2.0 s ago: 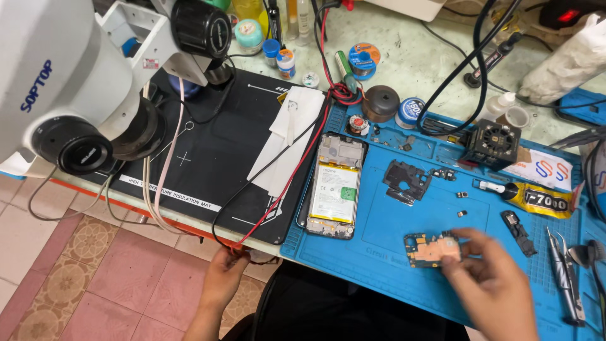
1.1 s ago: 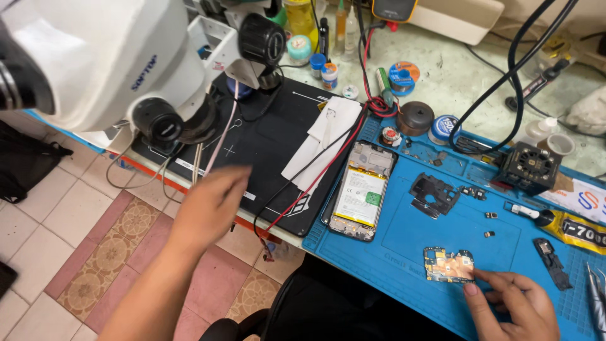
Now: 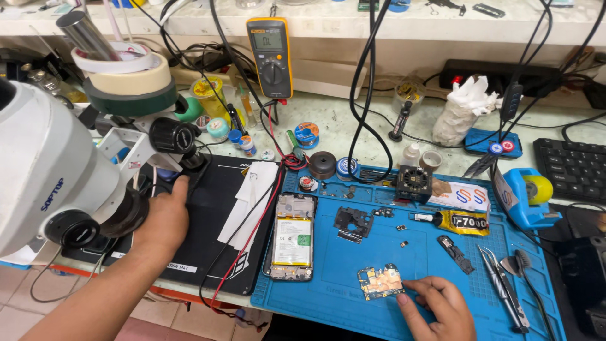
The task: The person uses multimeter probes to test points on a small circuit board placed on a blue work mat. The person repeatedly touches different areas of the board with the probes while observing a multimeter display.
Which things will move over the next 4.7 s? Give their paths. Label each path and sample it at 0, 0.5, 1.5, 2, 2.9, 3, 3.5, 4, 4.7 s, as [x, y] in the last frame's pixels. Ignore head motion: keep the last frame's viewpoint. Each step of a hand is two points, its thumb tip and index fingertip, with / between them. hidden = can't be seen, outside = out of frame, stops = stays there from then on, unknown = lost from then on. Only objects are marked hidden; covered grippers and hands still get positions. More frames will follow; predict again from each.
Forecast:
red multimeter probe with lead: [216, 305] [216, 305] hidden hidden [232, 330] [235, 337] outside outside outside
black multimeter probe with lead: [205, 302] [205, 302] hidden hidden [224, 322] [225, 329] outside outside outside
thin metal pin with ring end: hidden [188, 239] [482, 30] hidden hidden hidden hidden hidden hidden
left hand: [176, 205]/[182, 178] [194, 249]/[173, 237] [267, 312]/[255, 292] [217, 298]/[199, 288] [250, 329]/[254, 335] [254, 339]/outside outside outside outside
right hand: [400, 299]/[408, 284] [403, 300]/[408, 286] [486, 35]/[481, 33] [465, 13]/[474, 0] [360, 322]/[355, 312] [346, 333]/[340, 323] unknown

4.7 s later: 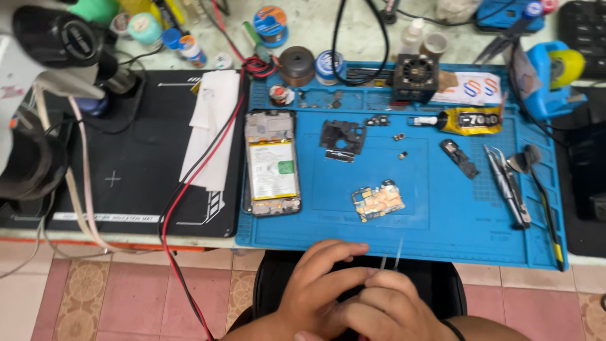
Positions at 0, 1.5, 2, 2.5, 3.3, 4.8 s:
red multimeter probe with lead: [381, 269] [331, 253] stops
black multimeter probe with lead: [396, 265] [459, 273] [470, 273] [472, 280] [494, 275] [456, 260]
left hand: [366, 292]/[367, 267] [366, 243]/[356, 238] [368, 242]/[356, 239] [370, 244]/[358, 240] [372, 248]/[358, 242] [366, 242]/[354, 241]
right hand: [350, 318]/[348, 314] [426, 238]/[446, 223] [427, 235]/[434, 216] [424, 234]/[432, 228] [420, 231]/[435, 227] [402, 228]/[418, 227]

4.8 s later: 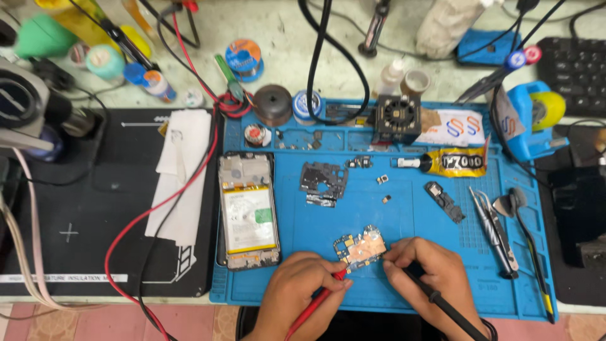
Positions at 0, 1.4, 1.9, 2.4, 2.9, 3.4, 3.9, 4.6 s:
black multimeter probe with lead: [441, 303] [436, 302] [440, 309] [440, 314] [426, 293] [426, 296] [440, 310] [437, 312]

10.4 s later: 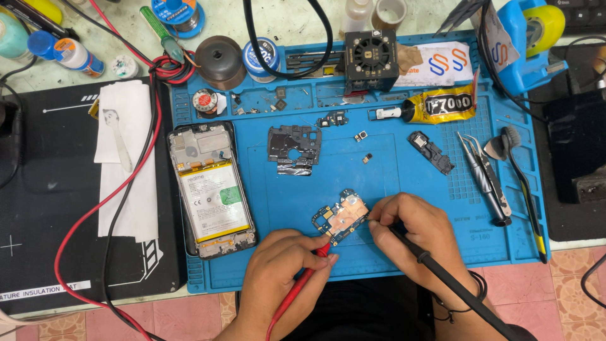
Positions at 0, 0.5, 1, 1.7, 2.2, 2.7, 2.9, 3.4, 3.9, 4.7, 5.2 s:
right hand: [374, 226]/[388, 227] [374, 227]/[388, 228] [374, 227]/[387, 227] [379, 227]/[394, 226] [379, 228]/[393, 228] [379, 228]/[394, 228] [380, 228]/[394, 228] [379, 229]/[393, 228] [379, 228]/[393, 228] [366, 236]/[383, 235] [365, 237]/[382, 235]

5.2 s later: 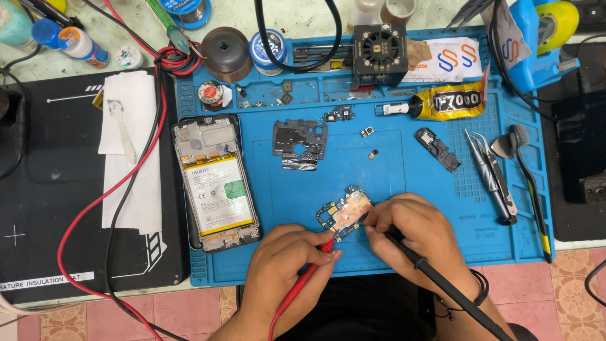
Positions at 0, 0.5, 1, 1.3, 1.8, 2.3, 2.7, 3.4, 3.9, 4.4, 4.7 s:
black multimeter probe with lead: [430, 271] [430, 269] [431, 265] [431, 249] [431, 244] [431, 252] [430, 256] [432, 266] [435, 269] stops
right hand: [368, 234]/[385, 232] [369, 235]/[385, 231] [371, 231]/[387, 229] [379, 229]/[393, 223] [384, 226]/[396, 223] [379, 227]/[391, 224] [376, 227]/[390, 225] [372, 231]/[387, 227] [374, 230]/[389, 229] stops

